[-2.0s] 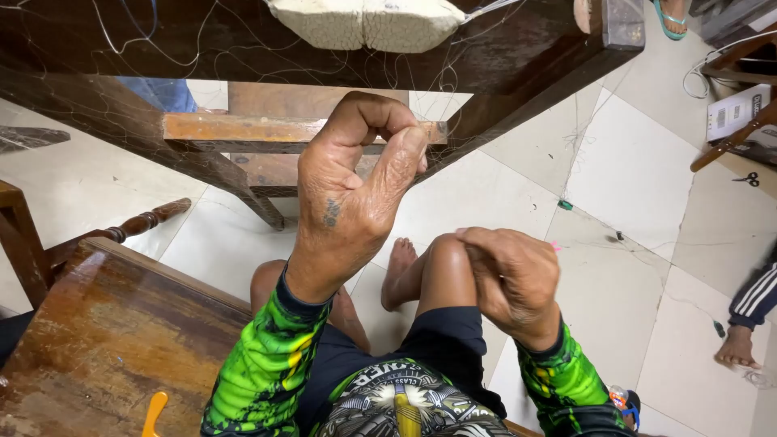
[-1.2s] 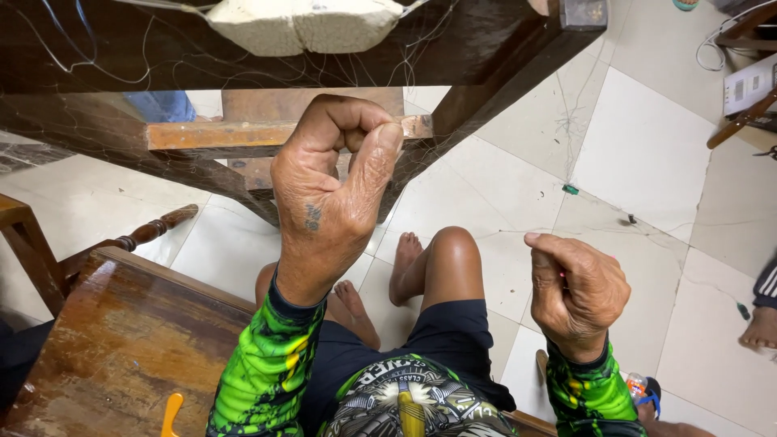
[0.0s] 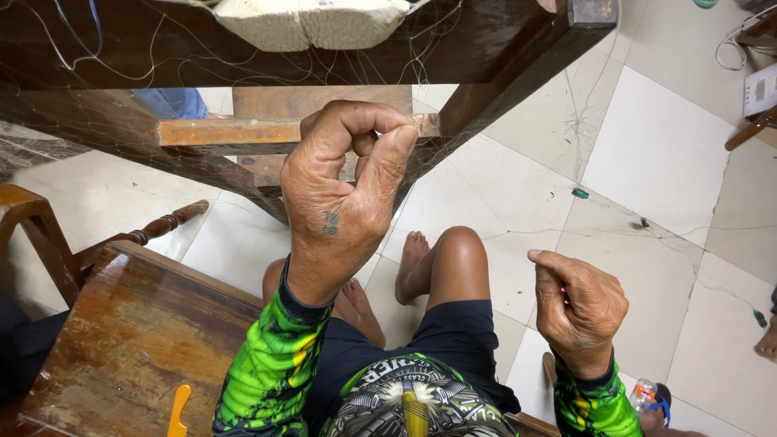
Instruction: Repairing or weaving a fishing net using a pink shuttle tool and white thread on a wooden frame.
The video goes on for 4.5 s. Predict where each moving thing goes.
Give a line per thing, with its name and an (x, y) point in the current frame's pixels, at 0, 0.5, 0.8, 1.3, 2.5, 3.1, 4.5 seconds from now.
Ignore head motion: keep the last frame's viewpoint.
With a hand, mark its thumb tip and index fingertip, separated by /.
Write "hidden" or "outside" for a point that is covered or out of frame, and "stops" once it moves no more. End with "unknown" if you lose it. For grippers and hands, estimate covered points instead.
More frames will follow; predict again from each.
pink netting shuttle: (566, 294) (580, 294) (570, 290) (570, 294) (563, 292) (561, 299) (602, 274)
fishing net with white foam float: (318, 63) (323, 68) (333, 72) (329, 63) (322, 62) (327, 71) (291, 64)
left hand: (402, 130)/(403, 133) (400, 136)/(400, 136) (391, 137)/(390, 139) (380, 145)/(382, 137) (391, 140)/(388, 136) (398, 160)/(375, 166) (354, 136)/(318, 151)
right hand: (543, 259)/(538, 256) (540, 257)/(526, 254) (528, 264)/(515, 262) (521, 271)/(508, 270) (511, 277)/(495, 275) (493, 288)/(479, 281) (661, 240)/(653, 219)

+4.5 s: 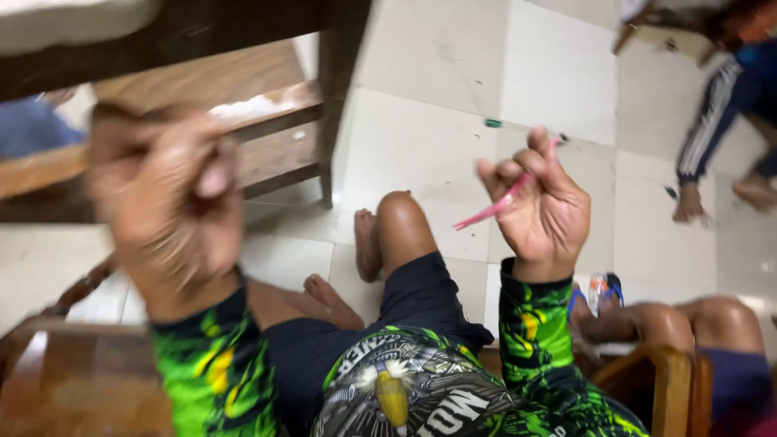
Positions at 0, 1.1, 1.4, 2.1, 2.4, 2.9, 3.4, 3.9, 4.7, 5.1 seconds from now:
pink netting shuttle: (510, 197) (521, 186) (435, 263) outside (341, 17) (271, 64) (190, 137) (229, 129) (179, 98) (239, 64)
fishing net with white foam float: (85, 61) (71, 88) (123, 64) (134, 62) (124, 64) (149, 71) (139, 68) (169, 72) (146, 61) (170, 65)
left hand: (204, 125)/(163, 152) (192, 138)/(159, 158) (217, 128)/(184, 143) (222, 150)/(193, 163) (218, 151)/(199, 167) (234, 159)/(204, 160) (217, 157)/(181, 154) (231, 128)/(221, 142) (167, 120)/(209, 119) (217, 132)/(229, 122)
right hand: (549, 151)/(536, 133) (509, 193)/(504, 180) (424, 284)/(415, 280) (270, 35)/(272, 79) (261, 51)/(259, 71) (228, 110)/(229, 111) (182, 156)/(135, 139) (180, 150)/(188, 140) (114, 141)/(108, 115) (167, 144)/(220, 170)

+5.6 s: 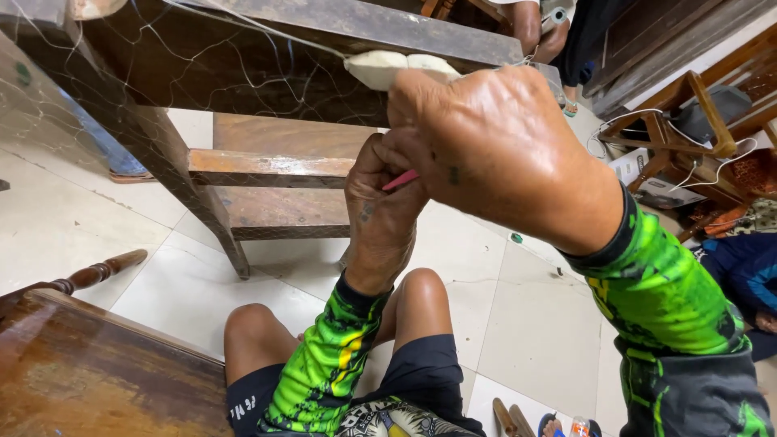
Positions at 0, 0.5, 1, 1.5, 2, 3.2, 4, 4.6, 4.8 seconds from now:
pink netting shuttle: (419, 172) (426, 161) (446, 171) (496, 276) (562, 213) (595, 319) (512, 338) (576, 263) (572, 260)
fishing net with white foam float: (382, 100) (400, 104) (403, 102) (399, 110) (402, 111) (389, 105) (380, 111) (398, 110) (390, 113)
left hand: (433, 170)/(405, 177) (438, 168)/(412, 179) (429, 160)/(412, 170) (417, 154)/(404, 165) (421, 165)/(403, 172) (420, 157)/(403, 162) (413, 163)/(394, 174) (414, 169)/(396, 173) (405, 169)/(386, 173)
right hand: (410, 131)/(421, 109) (437, 144)/(437, 156) (460, 205)/(450, 208) (514, 337)/(494, 311) (548, 208)/(558, 204) (586, 316)/(570, 305) (486, 330)/(472, 324) (630, 236)/(620, 233) (629, 233)/(619, 229)

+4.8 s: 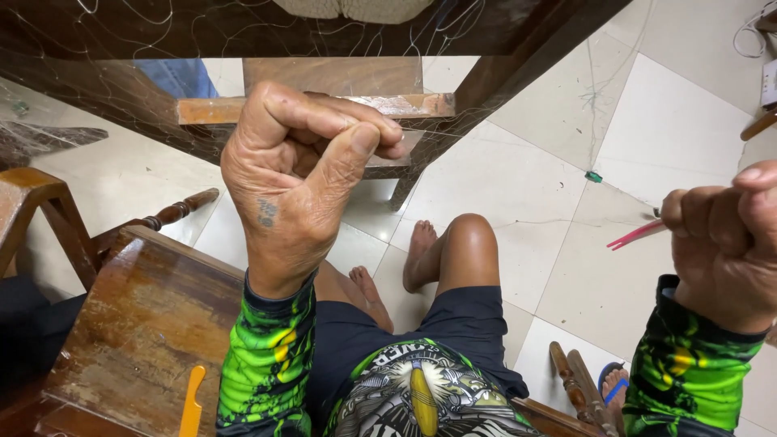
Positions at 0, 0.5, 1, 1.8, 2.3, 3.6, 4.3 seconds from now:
pink netting shuttle: (656, 226) (663, 237) (662, 216) (625, 284) (600, 297) (577, 337) (586, 334)
fishing net with white foam float: (342, 42) (338, 30) (337, 47) (326, 40) (310, 46) (319, 62) (312, 50)
left hand: (372, 126)/(349, 132) (351, 110)/(330, 116) (355, 97)/(339, 107) (391, 101)/(360, 71) (358, 90)/(359, 98) (373, 112)/(372, 97) (344, 112)/(337, 107)
right hand: (761, 191)/(743, 185) (682, 216)/(662, 210) (769, 173)/(748, 183) (608, 268)/(593, 260) (624, 296)/(588, 254) (595, 315)/(558, 301) (612, 309)/(575, 291)

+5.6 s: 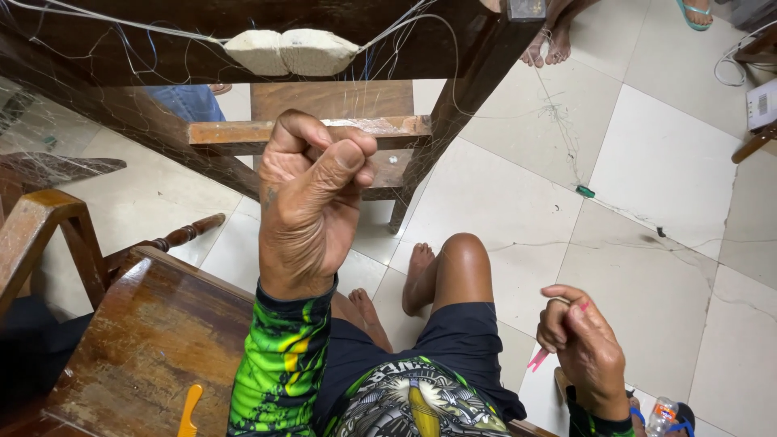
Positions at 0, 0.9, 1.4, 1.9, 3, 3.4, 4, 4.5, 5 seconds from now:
pink netting shuttle: (559, 334) (524, 33) (462, 52) (430, 61) (488, 48) (581, 32) (684, 187) (744, 286) (598, 181)
fishing net with white foam float: (294, 87) (283, 66) (287, 66) (292, 68) (298, 89) (302, 90) (304, 88) (303, 85) (279, 57)
left hand: (354, 149)/(322, 148) (354, 122)/(308, 116) (360, 110)/(331, 100) (380, 119)/(343, 103) (383, 139)/(379, 94) (382, 139)/(382, 101) (369, 134)/(372, 95) (366, 135)/(372, 94) (345, 123)/(351, 69)
right hand: (573, 308)/(543, 293) (417, 60)/(410, 48) (426, 74)/(400, 103) (358, 186)/(380, 178) (423, 167)/(410, 148) (454, 93)/(432, 93) (702, 219)/(728, 168) outside/(767, 274) (593, 184)/(623, 168)

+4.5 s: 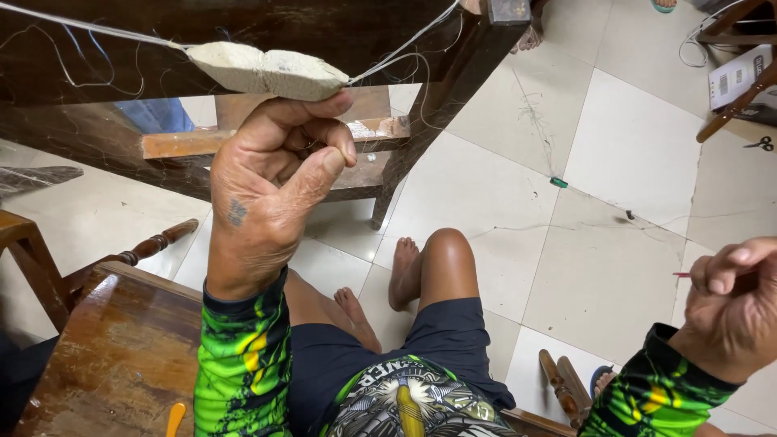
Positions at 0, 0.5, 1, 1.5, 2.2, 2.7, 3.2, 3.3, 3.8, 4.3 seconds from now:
pink netting shuttle: (722, 274) (585, 183) (446, 85) (466, 85) (401, 193) (377, 204) (370, 259) (365, 256) (369, 235) (456, 106)
fishing net with white foam float: (267, 97) (235, 68) (244, 84) (254, 88) (250, 96) (252, 99) (253, 97) (252, 96) (255, 111) (258, 110)
left hand: (341, 148)/(345, 102) (317, 139)/(320, 77) (314, 149)/(327, 95) (315, 142)/(330, 91) (326, 145)/(330, 126) (321, 154)/(322, 139) (320, 163)/(307, 144) (328, 168)/(303, 139) (332, 174)/(284, 148) (340, 185)/(291, 157)
right hand: (767, 246)/(744, 262) (579, 186)/(610, 171) (402, 85)/(395, 94) (446, 87)/(420, 105) (368, 169)/(373, 155) (345, 183)/(338, 174) (352, 223)/(343, 208) (349, 220)/(338, 204) (345, 233)/(345, 184) (417, 115)/(402, 111)

